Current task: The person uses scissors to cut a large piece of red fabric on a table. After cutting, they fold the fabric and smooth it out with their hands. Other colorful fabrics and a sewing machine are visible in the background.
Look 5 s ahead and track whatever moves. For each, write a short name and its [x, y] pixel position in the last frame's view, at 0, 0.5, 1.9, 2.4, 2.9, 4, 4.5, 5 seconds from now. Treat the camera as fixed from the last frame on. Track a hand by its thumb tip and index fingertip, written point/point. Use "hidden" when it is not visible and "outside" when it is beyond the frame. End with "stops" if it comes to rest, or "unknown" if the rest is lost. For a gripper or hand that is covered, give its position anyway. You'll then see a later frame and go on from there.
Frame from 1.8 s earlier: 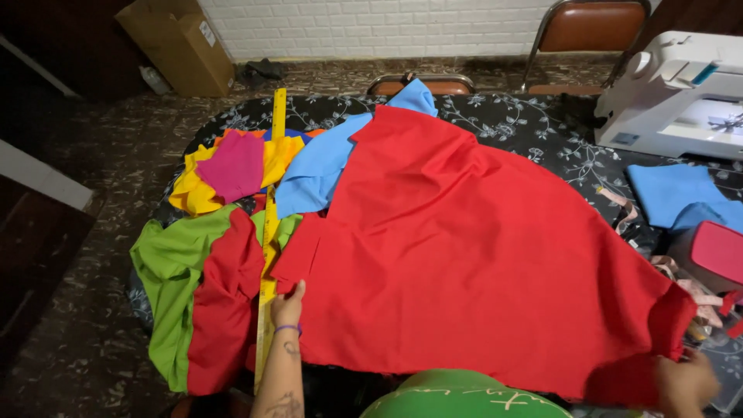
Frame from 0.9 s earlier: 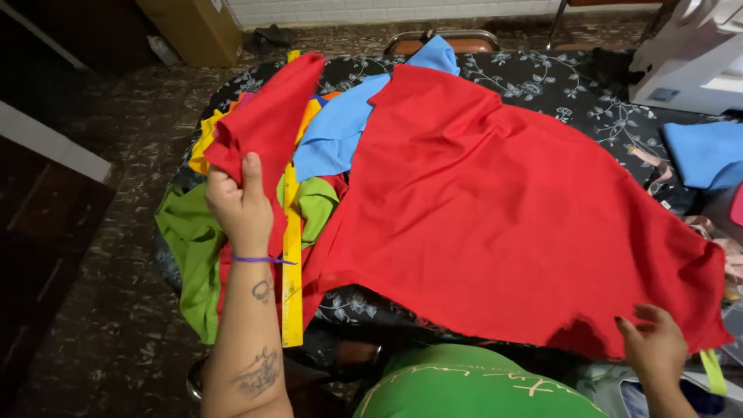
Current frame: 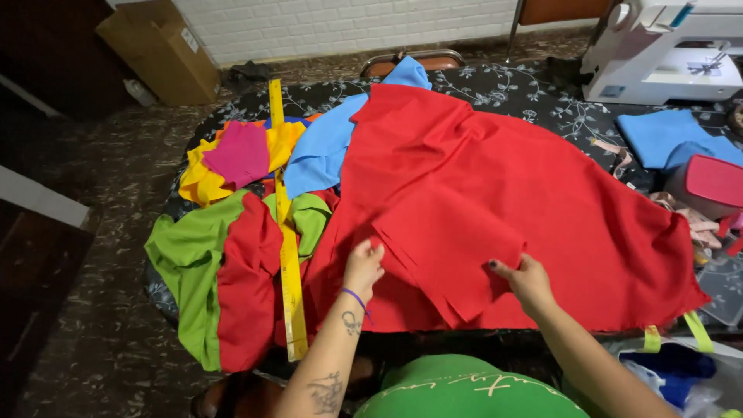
rectangular red fabric piece: [450, 250] [450, 257] [487, 222] [448, 160] [488, 271] [591, 205] [490, 202] [526, 100]
small red fabric piece: hidden hidden hidden [244, 207] [224, 201] [238, 199] stops
left hand: [384, 243]/[369, 241] [442, 320]/[432, 306] [361, 256]/[363, 263] [183, 103]/[190, 91] [288, 207]/[282, 191] [427, 280]/[416, 268] [367, 307]/[362, 311] [343, 243]/[354, 222]
right hand: [488, 261]/[497, 257] [475, 302]/[475, 303] [608, 205]/[607, 199] [690, 90]/[695, 91] [585, 164]/[579, 164] unknown

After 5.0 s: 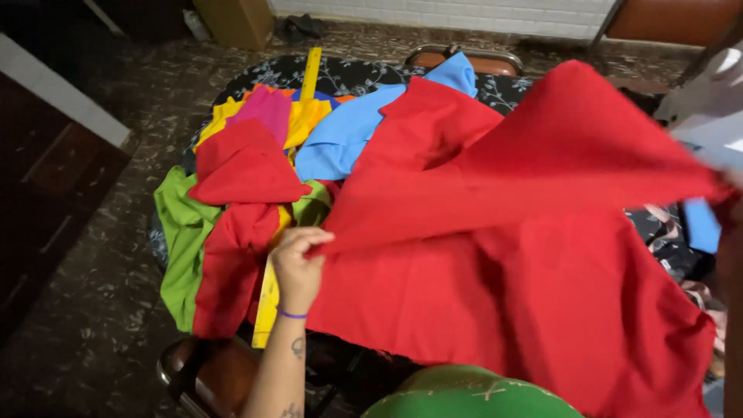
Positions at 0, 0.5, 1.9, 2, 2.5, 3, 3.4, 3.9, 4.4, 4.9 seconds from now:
large red fabric: [488, 261] [488, 261] [511, 187] [495, 185] [486, 172] [488, 156] [482, 191] [465, 190] [461, 205] [469, 146]
rectangular red fabric piece: [534, 168] [486, 296] [514, 256] [508, 239] [494, 167] stops
left hand: [315, 255]/[329, 238] [344, 323]/[365, 310] [394, 226]/[388, 218] [399, 204]/[390, 196] [403, 136]/[370, 127] [438, 119]/[424, 131] [342, 109]/[338, 107] [364, 126]/[366, 120] [419, 130]/[396, 128] [390, 53]/[381, 38]
right hand: [721, 200]/[718, 186] [600, 362]/[612, 363] [629, 243]/[629, 246] [619, 216]/[618, 219] [567, 173]/[562, 180] [540, 121]/[541, 107] [637, 115]/[637, 102] [553, 160]/[551, 168] [527, 159]/[524, 152] [606, 66]/[630, 26]

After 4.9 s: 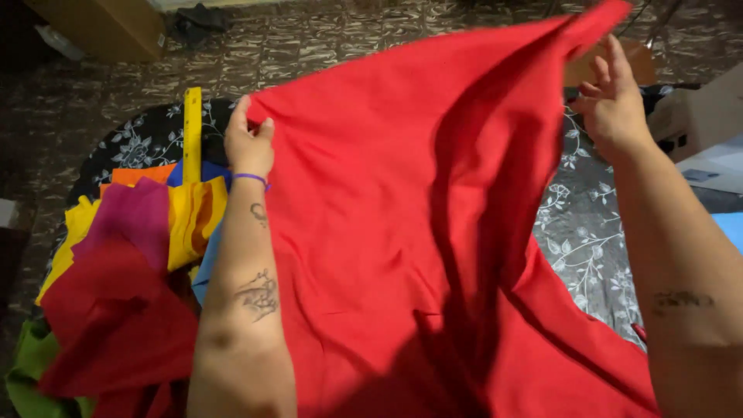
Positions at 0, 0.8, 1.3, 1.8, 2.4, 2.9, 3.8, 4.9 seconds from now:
large red fabric: [406, 232] [450, 256] [449, 261] [449, 287] [475, 329] [475, 329] [459, 322] [453, 304]
rectangular red fabric piece: [406, 366] [406, 366] [406, 366] outside outside outside outside outside
left hand: [266, 122]/[248, 100] [304, 270]/[276, 246] [299, 355]/[286, 351] outside/[307, 405] outside outside [306, 413]/[302, 397] outside
right hand: [574, 105]/[603, 44] [702, 215]/[717, 212] outside outside outside outside outside outside

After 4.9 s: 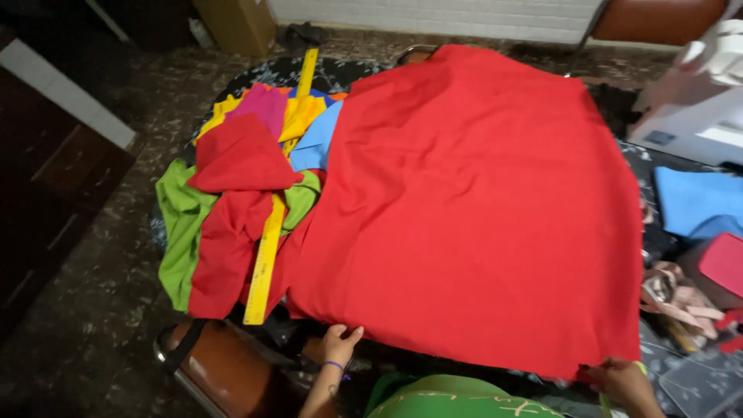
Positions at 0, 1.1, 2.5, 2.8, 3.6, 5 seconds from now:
large red fabric: [476, 203] [471, 201] [478, 201] [472, 194] [477, 198] [454, 185]
rectangular red fabric piece: [470, 290] [475, 292] [484, 291] [484, 291] [484, 291] [494, 293]
pink measuring tape: [676, 300] [676, 300] [719, 314] stops
left hand: [362, 326]/[349, 327] [355, 318]/[345, 315] [359, 297]/[347, 272] [482, 353]/[496, 317] [498, 372]/[524, 347] [386, 320]/[358, 299]
right hand: [582, 367]/[585, 363] [602, 368]/[597, 379] [701, 359]/[695, 329] [618, 346]/[630, 338] [615, 320]/[617, 326] [571, 356]/[606, 353]

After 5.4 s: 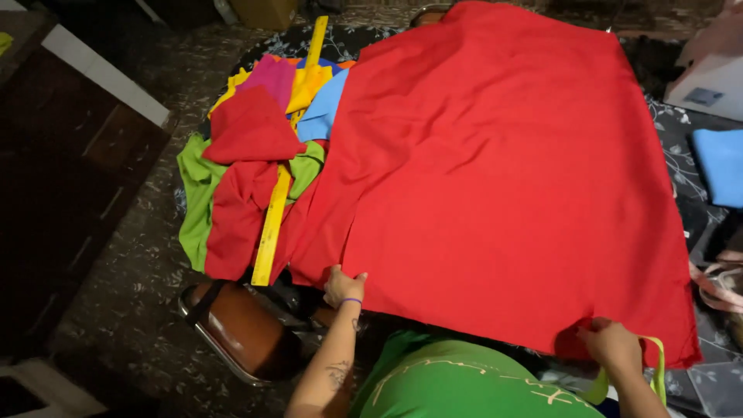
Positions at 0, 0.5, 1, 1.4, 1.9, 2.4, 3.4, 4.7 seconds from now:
large red fabric: [499, 157] [499, 157] [499, 157] [499, 157] [499, 157] [499, 157] [499, 157] [456, 151]
rectangular red fabric piece: [482, 255] [497, 267] [634, 186] [559, 240] [556, 251] [574, 258] [566, 201] [529, 229]
left hand: [365, 274]/[340, 267] [401, 215]/[397, 215] [615, 30]/[607, 27] [512, 158]/[500, 128] [480, 296]/[467, 288] [473, 304]/[482, 299] [485, 262]/[488, 254] [437, 240]/[412, 211]
right hand: [578, 330]/[588, 334] [612, 303]/[620, 312] [728, 294]/[732, 301] [489, 322]/[488, 319] [605, 314]/[640, 308] [657, 347]/[663, 371] [687, 299]/[687, 310] [646, 293]/[679, 285]

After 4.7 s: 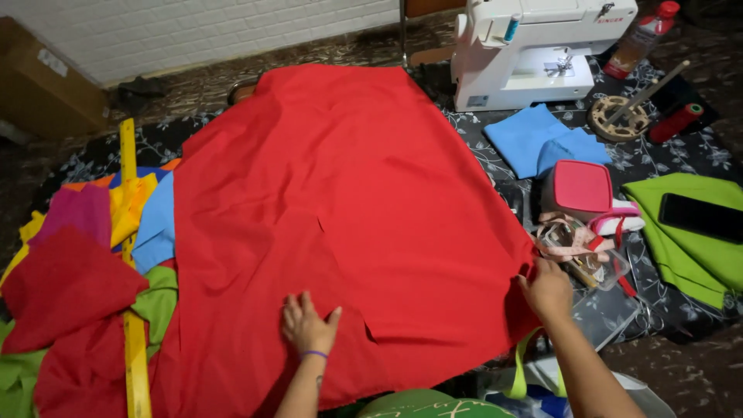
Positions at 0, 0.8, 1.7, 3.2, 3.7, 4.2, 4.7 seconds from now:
large red fabric: [313, 226] [307, 213] [328, 188] [305, 194] stops
rectangular red fabric piece: [418, 250] [374, 273] [374, 273] [380, 273] [384, 276] [380, 271] [380, 265]
left hand: [339, 310]/[304, 292] [252, 286]/[246, 282] [247, 176]/[243, 180] [311, 210]/[293, 204] [313, 195]/[294, 187] [304, 317]/[288, 300] [317, 350]/[304, 340]
right hand: [518, 276]/[535, 257] [438, 285]/[452, 274] [442, 137]/[446, 126] [413, 172]/[410, 161] [435, 184]/[437, 166] [471, 321]/[473, 311] [482, 341]/[489, 351]

